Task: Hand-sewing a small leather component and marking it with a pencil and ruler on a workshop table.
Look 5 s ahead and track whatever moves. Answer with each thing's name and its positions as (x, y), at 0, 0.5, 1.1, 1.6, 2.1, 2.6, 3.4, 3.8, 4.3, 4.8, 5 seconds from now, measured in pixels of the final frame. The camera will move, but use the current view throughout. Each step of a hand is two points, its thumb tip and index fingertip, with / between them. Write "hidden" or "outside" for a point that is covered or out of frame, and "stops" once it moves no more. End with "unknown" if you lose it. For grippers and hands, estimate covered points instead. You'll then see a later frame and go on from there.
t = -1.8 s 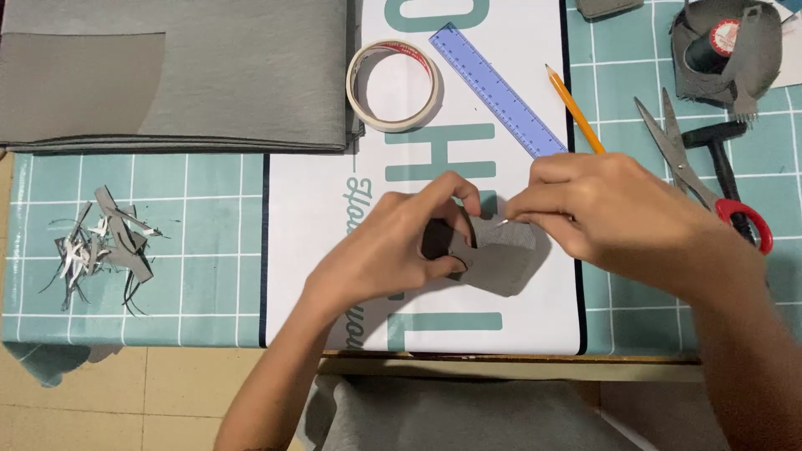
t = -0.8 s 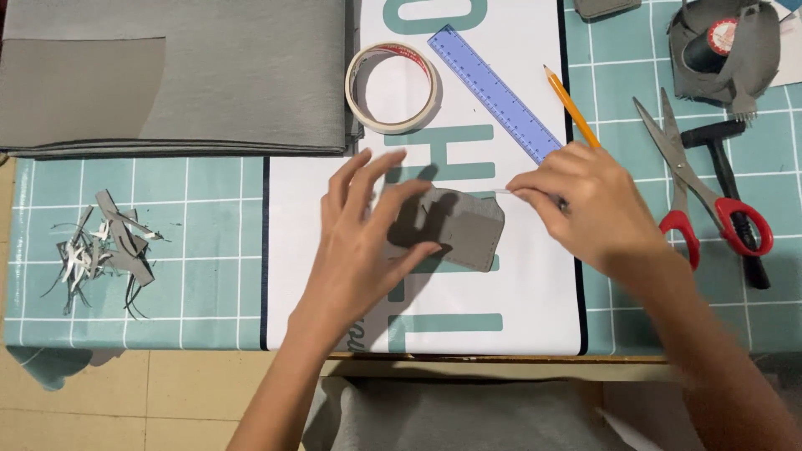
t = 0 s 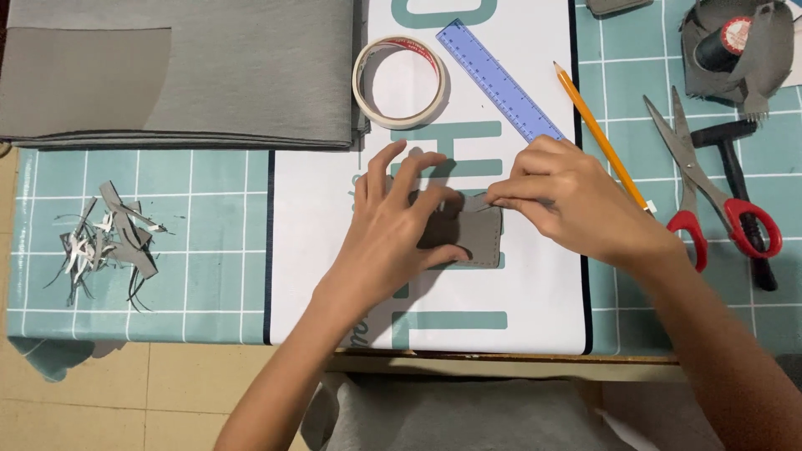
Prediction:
yellow pencil: (604, 138) (604, 138) (604, 138) (686, 118) (581, 261) (550, 271) (552, 280) stops
sewing needle with thread: (485, 208) (479, 215) (513, 183) (523, 184) stops
left hand: (462, 255)/(453, 194) (462, 265)/(447, 222) (459, 259)/(438, 213) (507, 343)/(474, 275) (518, 344)/(483, 270) (501, 339)/(482, 275) (493, 334)/(480, 276) (495, 336)/(479, 276) (495, 333)/(480, 276) (492, 325)/(480, 276) (496, 335)/(481, 278)
right hand: (502, 203)/(483, 198) (497, 206)/(479, 205) (540, 181)/(524, 161) (642, 111)/(665, 97) (560, 236)/(542, 230) (489, 230)/(509, 263) (498, 237)/(515, 273) stops

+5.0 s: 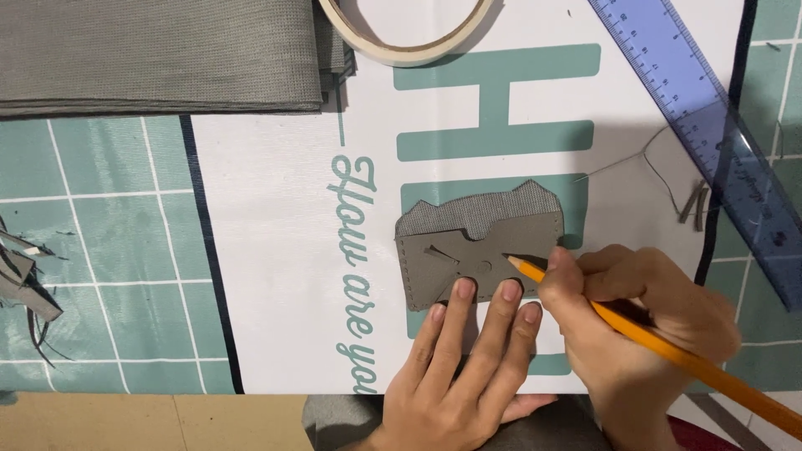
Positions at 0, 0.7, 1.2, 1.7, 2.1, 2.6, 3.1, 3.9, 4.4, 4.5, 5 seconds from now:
gray leather card holder: (480, 244) (480, 244) (480, 244) (480, 244) (480, 244) (480, 244) (480, 244) (480, 244) (503, 253) (502, 246) (507, 250)
yellow pencil: (659, 345) (659, 345) (661, 342) (656, 343) (657, 342) (657, 342) (660, 343) outside (761, 45) outside outside
left hand: (557, 406)/(531, 310) (556, 399)/(531, 308) (561, 407)/(531, 308) (563, 403)/(530, 310) (562, 404)/(529, 309) (562, 403)/(529, 309) (561, 403)/(531, 309) outside/(543, 329) (502, 302)/(473, 246) (504, 297)/(476, 242) (499, 310)/(481, 254)
right hand: (557, 239)/(582, 303) (559, 239)/(580, 302) (559, 239)/(586, 312) (570, 249)/(597, 323) (567, 246)/(588, 311) (565, 247)/(587, 310) (570, 248)/(592, 312) (716, 202)/(755, 199) outside outside (657, 131)/(672, 154)

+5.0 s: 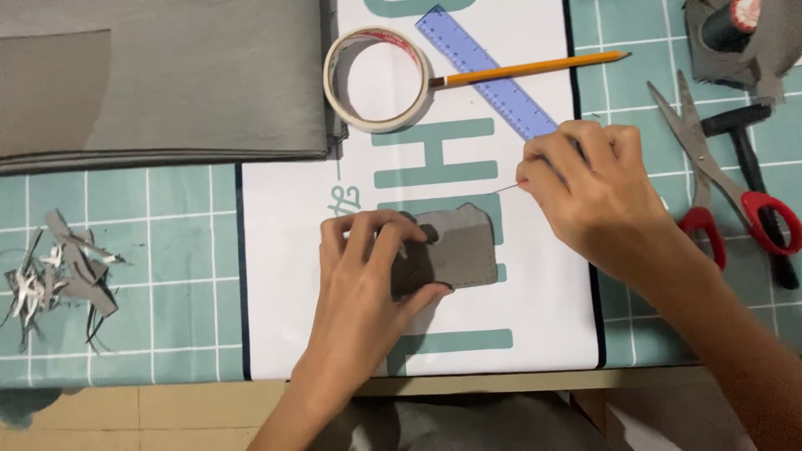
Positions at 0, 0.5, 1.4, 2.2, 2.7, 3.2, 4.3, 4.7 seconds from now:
gray leather card holder: (445, 248) (448, 253) (455, 266) (465, 290) (471, 304) (470, 304) (466, 311) (466, 311)
sewing needle with thread: (506, 188) (505, 198) (469, 247) (475, 271) hidden hidden hidden hidden
left hand: (442, 291)/(419, 238) (439, 300)/(430, 212) (428, 298)/(437, 257) (440, 322)/(443, 249) (438, 337)/(445, 260) (438, 337)/(441, 259) (433, 339)/(440, 261) (437, 340)/(443, 248)
right hand: (521, 163)/(530, 174) (534, 174)/(529, 175) (507, 230)/(477, 237) (485, 274)/(463, 287) (487, 286)/(456, 295) (485, 286)/(457, 293) (490, 292)/(456, 307) (483, 292)/(462, 322)

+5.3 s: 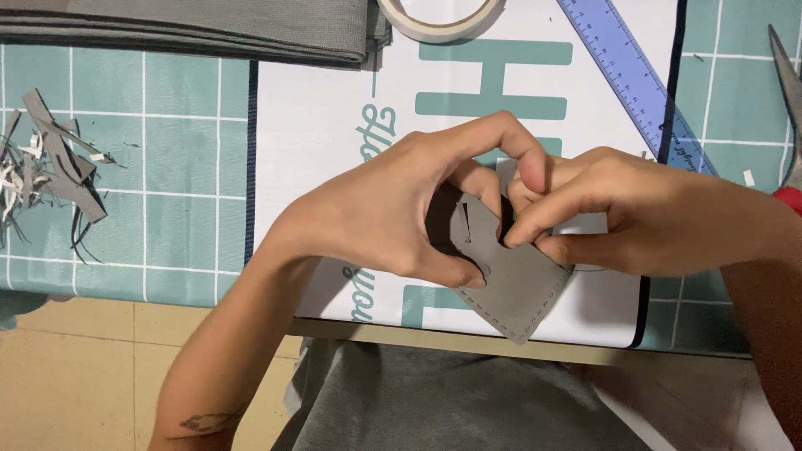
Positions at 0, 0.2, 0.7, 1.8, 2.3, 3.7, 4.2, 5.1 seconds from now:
gray leather card holder: (504, 263) (503, 264) (501, 268) (507, 279) (512, 256) (527, 218) (528, 202) (514, 212)
sewing needle with thread: hidden hidden hidden hidden (505, 285) (534, 253) (528, 249) (532, 244)
left hand: (488, 287)/(528, 196) (486, 287)/(527, 193) (485, 289)/(527, 190) (481, 292)/(553, 146) (496, 279)/(539, 164) (525, 244)/(504, 165) (522, 248)/(489, 164) (513, 237)/(473, 161)
right hand: (543, 248)/(498, 262) (542, 249)/(499, 262) (534, 251)/(501, 273) (533, 255)/(504, 284) (542, 235)/(518, 244) (535, 264)/(550, 275) (536, 274)/(543, 259) (545, 248)/(537, 258)

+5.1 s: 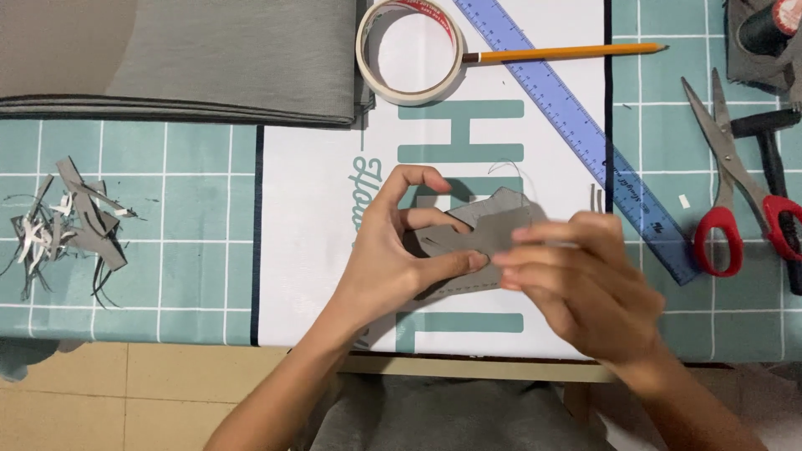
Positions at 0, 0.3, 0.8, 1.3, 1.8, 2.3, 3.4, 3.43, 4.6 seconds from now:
sewing needle with thread: (499, 267) (499, 266) (496, 298) (543, 296) (589, 324) (589, 285) (569, 284) stops
left hand: (483, 262)/(445, 201) (486, 267)/(450, 201) (491, 276)/(453, 205) (482, 250)/(446, 200) (481, 254)/(450, 196) (493, 250)/(503, 230) (594, 194)/(592, 178) (594, 192)/(592, 179) (572, 191)/(571, 189)
right hand: (509, 269)/(505, 279) (509, 262)/(503, 271) (502, 311)/(500, 297) (558, 307)/(549, 316) (624, 329)/(628, 336) (623, 287)/(618, 287) (573, 291)/(570, 287) (573, 291)/(570, 287) (579, 288)/(580, 280)

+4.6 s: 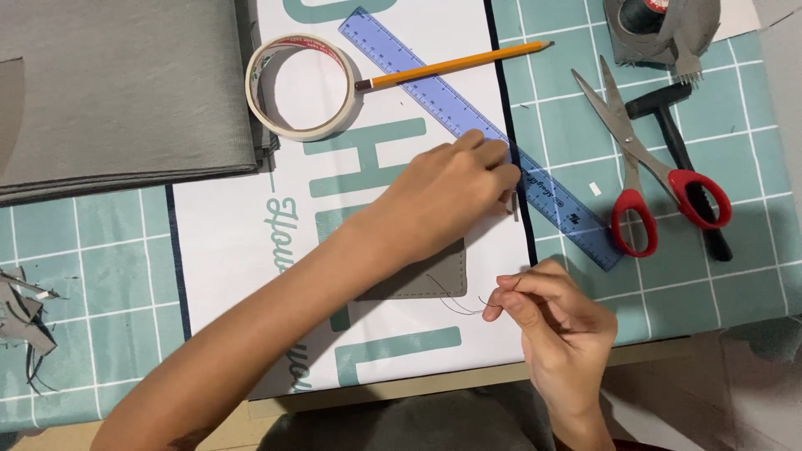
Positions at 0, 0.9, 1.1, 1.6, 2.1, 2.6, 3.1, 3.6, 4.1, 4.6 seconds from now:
sewing needle with thread: (497, 287) (497, 281) (492, 258) (475, 241) (473, 248) (476, 246) (467, 262) (454, 254) stops
thin gray leather strip: (506, 200) (454, 206) (455, 211) (462, 248) (463, 234) (462, 229) (461, 226) (463, 234) (463, 233) (441, 222)
left hand: (494, 195)/(491, 193) (445, 209)/(451, 202) (441, 221)/(456, 206) (439, 250)/(427, 238) (440, 263)/(433, 230) (435, 239)/(432, 230) (428, 233)/(430, 226) (431, 244)/(434, 237) (429, 245)/(432, 235) (420, 235)/(421, 244)
right hand: (504, 294)/(503, 287) (507, 288)/(504, 278) (500, 269)/(503, 253) (477, 258)/(478, 237) (494, 231)/(478, 229) (488, 226)/(479, 212) (484, 240)/(478, 221) (456, 272)/(462, 252) stops

